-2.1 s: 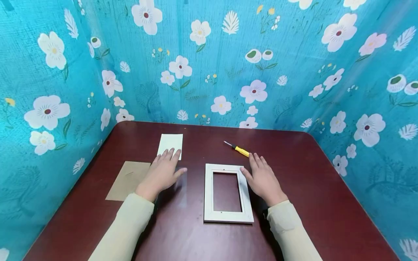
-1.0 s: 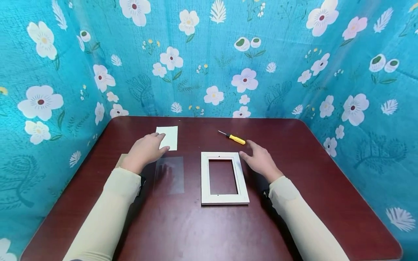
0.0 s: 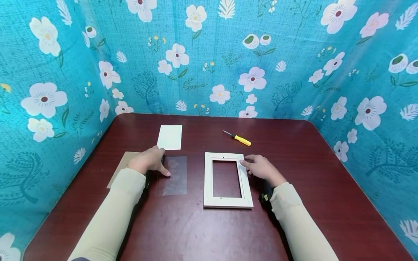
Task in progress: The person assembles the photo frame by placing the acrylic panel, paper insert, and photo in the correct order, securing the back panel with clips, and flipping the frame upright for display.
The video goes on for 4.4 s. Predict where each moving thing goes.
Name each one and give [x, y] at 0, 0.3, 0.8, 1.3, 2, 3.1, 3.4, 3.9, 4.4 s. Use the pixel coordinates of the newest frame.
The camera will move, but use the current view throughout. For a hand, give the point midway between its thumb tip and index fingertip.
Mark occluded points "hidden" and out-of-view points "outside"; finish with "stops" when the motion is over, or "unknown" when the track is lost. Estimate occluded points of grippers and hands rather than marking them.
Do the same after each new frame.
clear acrylic panel: [172, 175] [172, 175] [174, 174] [174, 173] [176, 172] [175, 172] [176, 169] [178, 166] [177, 159]
left hand: [170, 164] [171, 165] [172, 164] [172, 165] [174, 165] [174, 168] [176, 161] [175, 149] [167, 142]

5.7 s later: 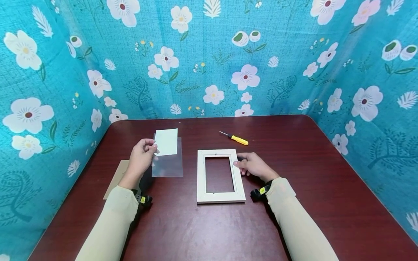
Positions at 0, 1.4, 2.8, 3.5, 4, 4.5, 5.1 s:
clear acrylic panel: [167, 156] [177, 154] [198, 160] [205, 162] [208, 163] [212, 165] [216, 168]
left hand: [159, 144] [169, 151] [188, 155] [195, 157] [198, 157] [202, 159] [206, 161]

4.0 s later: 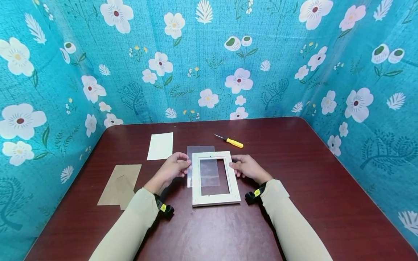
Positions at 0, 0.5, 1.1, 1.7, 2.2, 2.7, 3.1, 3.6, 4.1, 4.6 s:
clear acrylic panel: [202, 166] [207, 168] [211, 170] [212, 171] [213, 172] [213, 173] stops
left hand: [193, 160] [196, 162] [201, 163] [202, 163] [203, 165] stops

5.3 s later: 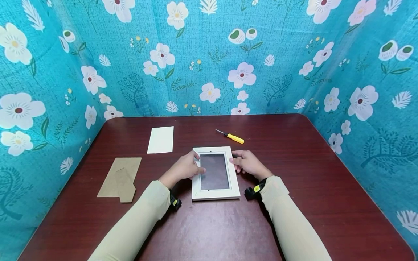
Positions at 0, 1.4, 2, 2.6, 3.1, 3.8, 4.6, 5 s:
left hand: [206, 165] [206, 164] [206, 164] [206, 166] [206, 166] [206, 165] [204, 163] [184, 149]

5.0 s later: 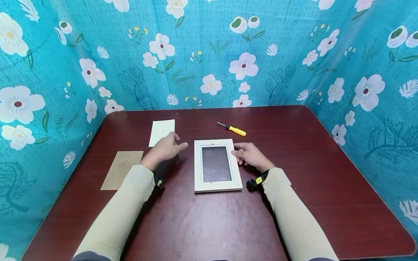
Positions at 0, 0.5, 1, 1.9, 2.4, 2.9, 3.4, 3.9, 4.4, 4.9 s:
white paper sheet: [162, 133] [162, 133] [163, 131] [161, 138] [158, 139] [159, 140] [160, 140] [166, 139] stops
left hand: [186, 142] [168, 132] [165, 137] [163, 146] [159, 145] [158, 137] [154, 138] [156, 140] stops

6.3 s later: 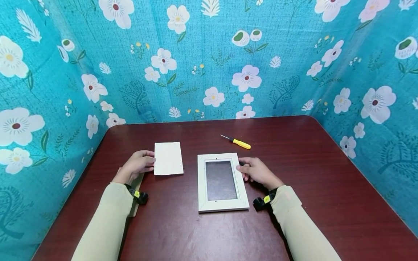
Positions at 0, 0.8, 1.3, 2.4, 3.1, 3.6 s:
white paper sheet: [168, 158] [170, 158] [171, 158] [181, 163] [184, 164] [188, 167]
left hand: [158, 157] [160, 158] [161, 158] [170, 161] [174, 162] [179, 163]

